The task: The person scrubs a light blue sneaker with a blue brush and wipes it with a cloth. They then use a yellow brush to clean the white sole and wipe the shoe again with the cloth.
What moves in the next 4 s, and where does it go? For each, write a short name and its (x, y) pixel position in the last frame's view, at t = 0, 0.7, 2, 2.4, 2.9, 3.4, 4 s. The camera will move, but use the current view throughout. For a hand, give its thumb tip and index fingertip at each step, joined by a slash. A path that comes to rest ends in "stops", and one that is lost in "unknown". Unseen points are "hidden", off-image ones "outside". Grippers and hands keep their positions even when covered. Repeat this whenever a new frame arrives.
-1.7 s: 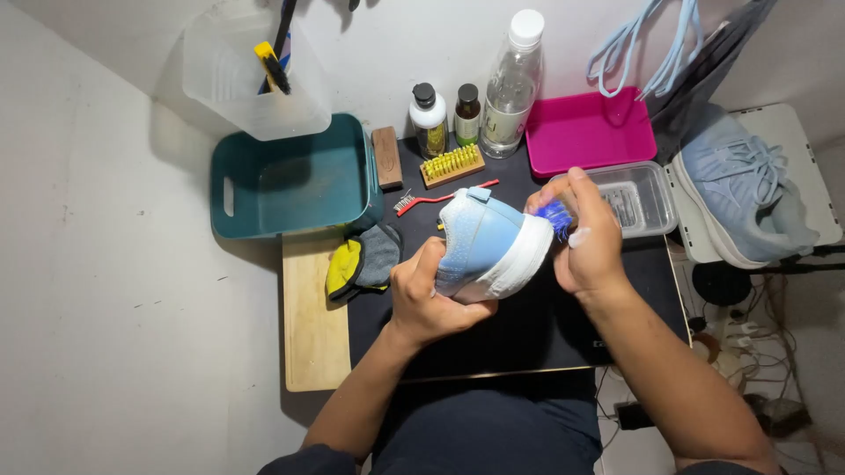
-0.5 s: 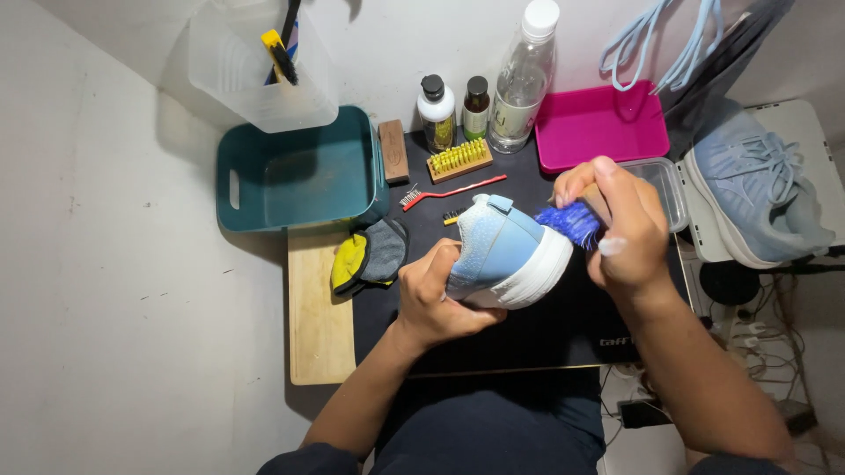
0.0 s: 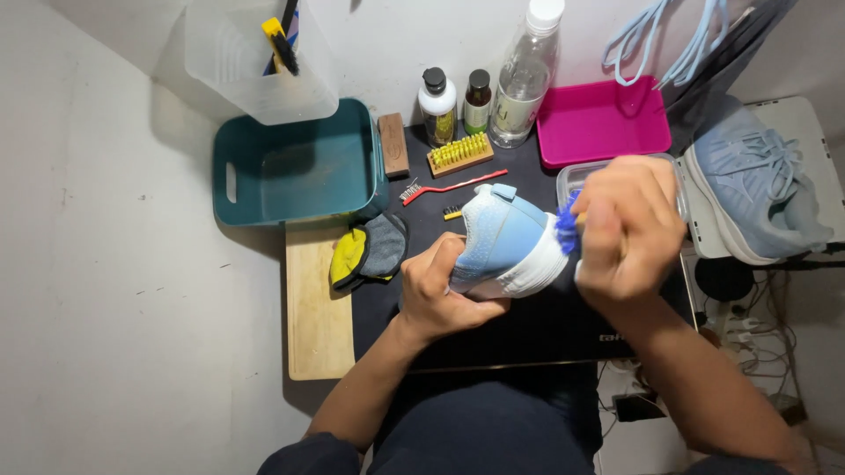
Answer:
light blue sneaker without laces: (502, 245) (496, 230) (502, 230) (503, 245) (498, 225) (498, 246) (496, 234)
wooden brush with blue bristles: (573, 224) (517, 285) hidden (556, 204) (554, 248) (567, 212) (559, 233)
left hand: (510, 281)/(466, 267) (493, 268)/(454, 259) (514, 277)/(474, 251) (510, 289)/(459, 266) (514, 290)/(465, 255) (506, 291)/(453, 263) (508, 277)/(460, 258)
right hand: (598, 209)/(575, 220) (504, 319)/(513, 293) (534, 217)/(555, 212) (558, 159)/(539, 196) (488, 301)/(507, 290) (587, 157)/(560, 195) (583, 229)/(562, 230)

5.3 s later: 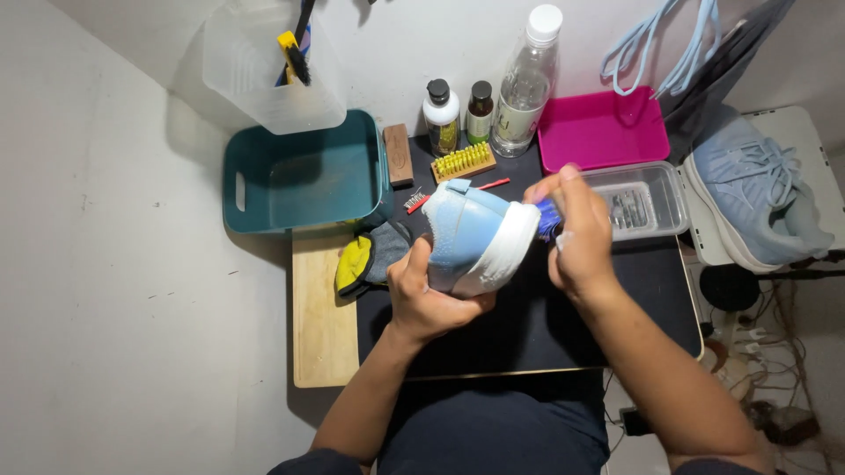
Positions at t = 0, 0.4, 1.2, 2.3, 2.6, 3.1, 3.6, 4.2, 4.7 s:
light blue sneaker without laces: (475, 240) (402, 325) (291, 386) (336, 342) (336, 339) (403, 289) (406, 264) (407, 245) (398, 239)
wooden brush with blue bristles: (549, 215) (545, 254) (535, 293) (553, 277) stops
yellow and grey cloth: (370, 260) (370, 260) (370, 260) (369, 254) (406, 273) (448, 250) (458, 274) (455, 279) (454, 285)
left hand: (494, 285)/(437, 264) (402, 324)/(393, 273) (314, 323)/(347, 307) (280, 377)/(327, 315) (327, 321)/(329, 303) (413, 316)/(376, 284) (421, 291)/(389, 271) (408, 264)/(392, 251) (413, 274)/(372, 247)
right hand: (568, 168)/(538, 201) (569, 230)/(552, 224) (517, 315)/(533, 277) (368, 287)/(366, 270) (407, 265)/(414, 268) (459, 242)/(443, 242) (415, 322)/(418, 316) (406, 321)/(401, 315) (487, 288)/(494, 272)

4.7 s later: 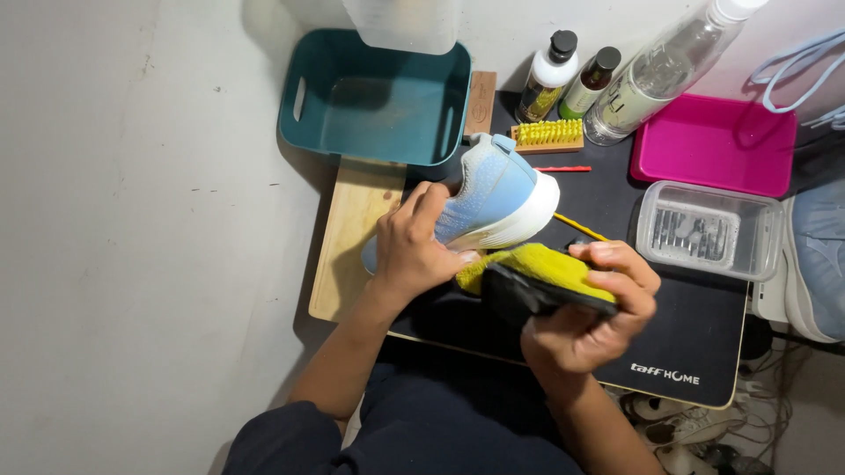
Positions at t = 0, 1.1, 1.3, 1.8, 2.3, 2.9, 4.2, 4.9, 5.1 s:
light blue sneaker without laces: (475, 208) (467, 233) (453, 246) (441, 235) (446, 233) (435, 231) (442, 211) (436, 227) (439, 228)
yellow and grey cloth: (535, 281) (515, 309) (540, 311) (495, 259) (482, 291) (473, 306) (477, 309) (508, 233) (491, 255)
left hand: (472, 247)/(442, 208) (472, 272)/(469, 210) (460, 282)/(455, 227) (430, 292)/(440, 198) (420, 283)/(444, 188) (496, 378)/(481, 286) (401, 231)/(375, 200) (410, 269)/(385, 240) (411, 272)/(387, 240)
right hand: (589, 304)/(593, 284) (571, 279)/(542, 300) (614, 289)/(586, 294) (494, 267)/(484, 246) (446, 289)/(427, 265) (478, 326)/(463, 298) (488, 320)/(471, 292) (493, 261)/(499, 232) (467, 268)/(458, 240)

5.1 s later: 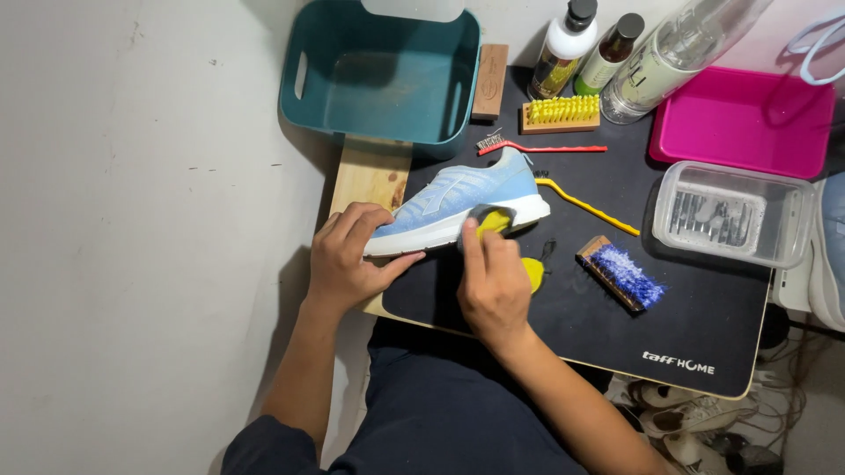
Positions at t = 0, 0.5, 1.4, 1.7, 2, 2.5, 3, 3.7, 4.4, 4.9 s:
light blue sneaker without laces: (449, 207) (454, 200) (344, 207) (478, 257) (599, 315) (611, 390) (470, 379) (395, 297) (458, 283) (530, 255)
wooden brush with blue bristles: (621, 274) (621, 274) (621, 274) (621, 274) (621, 274) (621, 274) (621, 274) (474, 184) (488, 180) (488, 180)
yellow and grey cloth: (502, 237) (464, 273) (416, 203) stops
thin yellow-handled brush: (581, 205) (581, 205) (581, 205) (581, 205) (581, 205) (581, 205) (581, 205) (581, 205) (600, 226) (728, 241)
left hand: (418, 253)/(393, 221) (417, 249)/(395, 212) (330, 289)/(269, 278) (413, 287)/(369, 274) (471, 284)/(439, 254) (508, 328)/(511, 300) (422, 342)/(433, 343) (367, 294)/(374, 291) (378, 279)/(393, 250) (475, 326)/(482, 217)
right hand: (477, 249)/(468, 220) (451, 293)/(439, 273) (439, 255)/(506, 180) (495, 324)/(559, 233) (589, 376)/(677, 310) (587, 453)/(641, 388) (602, 314)/(673, 284) (485, 202)/(497, 157) (626, 244)/(621, 237) (770, 253)/(734, 228)

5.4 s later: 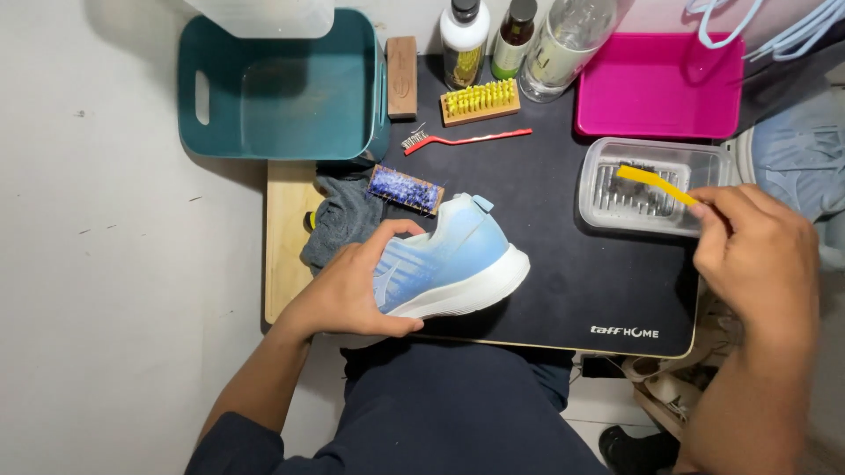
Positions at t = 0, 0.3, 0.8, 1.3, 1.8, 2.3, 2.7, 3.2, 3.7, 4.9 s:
light blue sneaker without laces: (442, 267) (433, 297) (433, 303) (437, 335) (443, 324) (464, 265) (478, 256) (472, 251) (440, 272) (455, 284)
thin yellow-handled brush: (684, 198) (676, 226) (562, 317) (577, 302) (597, 288) (632, 293) (605, 261) (606, 249) (594, 232) (634, 246)
left hand: (419, 325)/(422, 239) (403, 336)/(398, 251) (415, 347)/(399, 253) (424, 349)/(405, 278) (479, 371)/(377, 293) (473, 308)/(446, 189) (479, 313)/(475, 183) (468, 306)/(460, 171) (440, 323)/(413, 199) (465, 327)/(436, 216)
right hand: (703, 211)/(691, 198) (695, 232)/(679, 227) (572, 257)/(612, 326) (555, 276)/(604, 337) (549, 284)/(563, 308) (575, 279)/(620, 334) (555, 248)/(579, 286) (561, 228)/(594, 280) (563, 212)/(589, 265) (559, 228)/(595, 287)

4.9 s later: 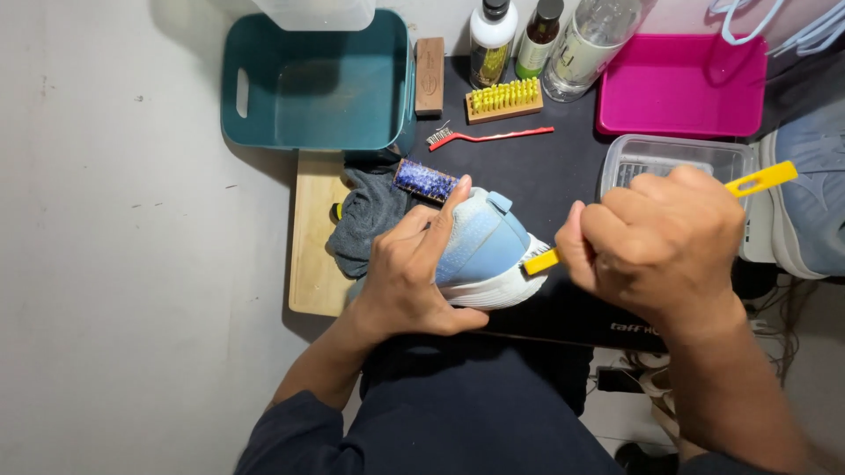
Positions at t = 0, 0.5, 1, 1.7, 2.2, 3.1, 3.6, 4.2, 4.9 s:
light blue sneaker without laces: (478, 253) (475, 251) (472, 254) (459, 244) (463, 255) (461, 261) (457, 289) (445, 304) (423, 288)
thin yellow-handled brush: (654, 220) (599, 258) (622, 266) (633, 245) (587, 242) (583, 232) (584, 253) (591, 268) (689, 197)
left hand: (486, 299)/(461, 185) (483, 297)/(461, 183) (477, 299)/(455, 183) (464, 293)/(426, 176) (473, 301)/(449, 190) (473, 299)/(436, 199) (477, 326)/(421, 216) (438, 349)/(403, 246) (408, 306)/(371, 225)
right hand: (580, 196)/(615, 252) (521, 240)/(566, 286) (543, 241)/(577, 290) (576, 217)/(606, 274) (511, 231)/(556, 273) (526, 215)/(570, 260) (524, 232)/(577, 289) (546, 238)/(594, 296) (668, 200)/(640, 184)

